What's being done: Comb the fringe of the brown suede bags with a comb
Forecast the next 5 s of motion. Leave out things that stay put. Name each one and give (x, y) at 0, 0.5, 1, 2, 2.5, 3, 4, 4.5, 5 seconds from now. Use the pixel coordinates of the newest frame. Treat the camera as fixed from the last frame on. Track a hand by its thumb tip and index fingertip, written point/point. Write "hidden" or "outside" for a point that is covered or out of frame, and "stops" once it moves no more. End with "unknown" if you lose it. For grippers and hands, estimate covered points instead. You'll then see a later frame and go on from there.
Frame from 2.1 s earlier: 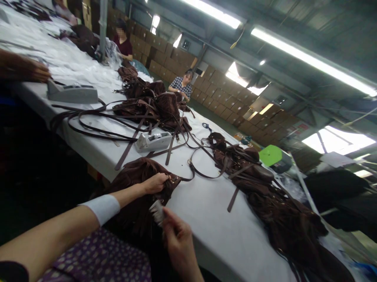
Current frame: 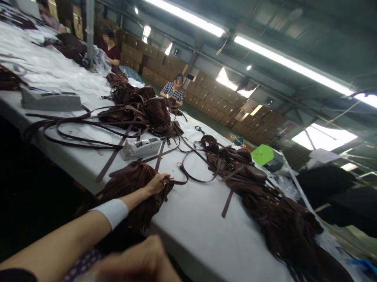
brown suede fringed bag: (135, 194) (132, 201) (132, 202) (130, 202) (131, 210) (146, 194) (141, 200) (143, 198) (142, 205)
small white comb: (172, 208) (165, 217) (170, 199) (173, 196) (175, 195) (190, 242) (158, 182) (164, 185) (156, 187)
left hand: (169, 179)/(170, 182) (165, 185)/(160, 190) (158, 195)/(166, 188) (175, 169)/(175, 163) (168, 198)/(168, 182) (183, 181)/(184, 174) (150, 171)/(153, 163) (148, 186)/(160, 171) (164, 187)/(161, 189)
right hand: (140, 235)/(139, 218) (162, 205)/(162, 205) (163, 195)/(161, 200) (158, 183)/(159, 190) (174, 180)/(171, 190) (192, 242)/(188, 232) (166, 184)/(159, 182) (166, 185)/(161, 186) (160, 187)/(159, 193)

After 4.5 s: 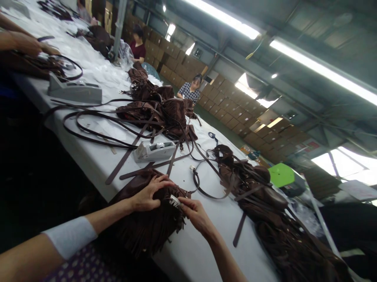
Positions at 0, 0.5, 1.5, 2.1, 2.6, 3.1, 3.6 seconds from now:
brown suede fringed bag: (151, 213) (148, 217) (145, 220) (142, 219) (146, 218) (149, 218) (147, 215)
small white comb: (176, 202) (168, 205) (175, 189) (170, 198) (163, 207) (188, 208) hidden
left hand: (158, 198)/(174, 183) (174, 202)/(171, 202) (154, 205)/(162, 205) (159, 213)/(167, 181) (176, 193)/(172, 197) (174, 177)/(173, 184) (166, 170)/(171, 177)
right hand: (179, 204)/(173, 203) (174, 207)/(171, 215) (180, 195)/(173, 187) (168, 202)/(164, 201) (158, 213)/(158, 209) (190, 200)/(185, 200) (160, 192)/(158, 191)

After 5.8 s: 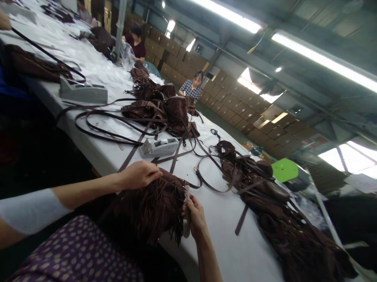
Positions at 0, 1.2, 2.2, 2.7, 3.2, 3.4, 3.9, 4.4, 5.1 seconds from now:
brown suede fringed bag: (154, 205) (164, 195) (161, 200) (157, 210) (167, 207) (169, 203) (164, 208) (164, 209) (157, 213)
small white comb: (186, 205) hidden (160, 180) (157, 206) (169, 202) (154, 218) (173, 200) (175, 190) (167, 188)
left hand: (164, 169)/(161, 173) (170, 169)/(171, 164) (145, 175)/(146, 164) (149, 179)/(154, 172) (172, 178)/(178, 178) (173, 194)/(176, 196) (173, 196)/(174, 196) (173, 174)/(171, 173) (178, 160)/(178, 154)

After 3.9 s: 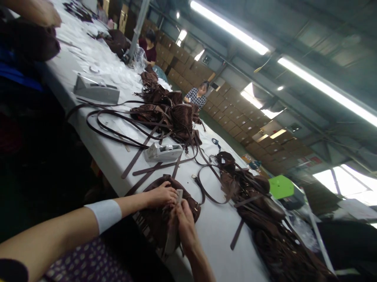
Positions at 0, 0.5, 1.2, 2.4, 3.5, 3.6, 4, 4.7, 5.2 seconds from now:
brown suede fringed bag: (165, 214) (164, 215) (159, 219) (161, 212) (155, 214) (153, 215) (152, 219) (149, 216) outside
small white comb: (177, 208) (176, 197) (170, 195) (115, 246) (139, 240) (134, 254) (130, 269) outside (133, 269)
left hand: (174, 203)/(175, 202) (176, 180)/(173, 179) (183, 168)/(183, 161) (171, 172)/(171, 176) (170, 190)/(165, 185) (168, 188)/(163, 184) (164, 191)/(157, 190) (165, 176)/(162, 172) (32, 253)/(36, 245)
right hand: (173, 206)/(170, 207) (177, 187)/(175, 189) (169, 177)/(164, 184) (143, 228)/(139, 237) (150, 250)/(145, 251) (146, 265)/(141, 268) (141, 276)/(133, 278) outside outside/(142, 256)

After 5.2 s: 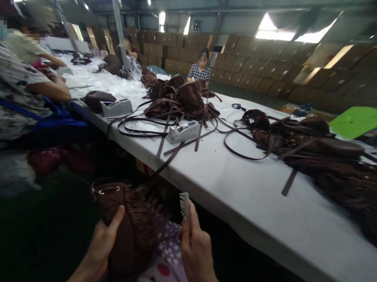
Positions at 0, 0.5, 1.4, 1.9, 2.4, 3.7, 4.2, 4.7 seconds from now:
brown suede fringed bag: (127, 227) (121, 236) (134, 235) (128, 234) (122, 233) (122, 253) (122, 252) (125, 257)
small white comb: (185, 208) (182, 208) (178, 209) (174, 210) (173, 207) (164, 205) (176, 211) (187, 217)
left hand: (123, 202)/(124, 202) (111, 213)/(109, 209) (119, 234)/(118, 226) unknown

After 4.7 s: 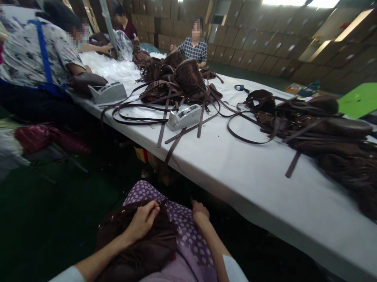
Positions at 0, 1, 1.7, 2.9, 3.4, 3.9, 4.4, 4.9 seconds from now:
brown suede fringed bag: (135, 243) (130, 240) (111, 234) (84, 258) (81, 272) (85, 262) (81, 262) (97, 255)
small white comb: (192, 201) (163, 205) (195, 218) outside outside outside outside outside
left hand: (160, 209)/(160, 215) (108, 214)/(113, 212) (79, 238)/(96, 225) (40, 266)/(41, 262) unknown
right hand: (187, 201)/(189, 199) (155, 224)/(152, 212) (177, 225)/(175, 207) (127, 268)/(126, 271) (121, 274)/(117, 274) (123, 278)/outside (131, 272)/(125, 269) (144, 264)/(136, 256)

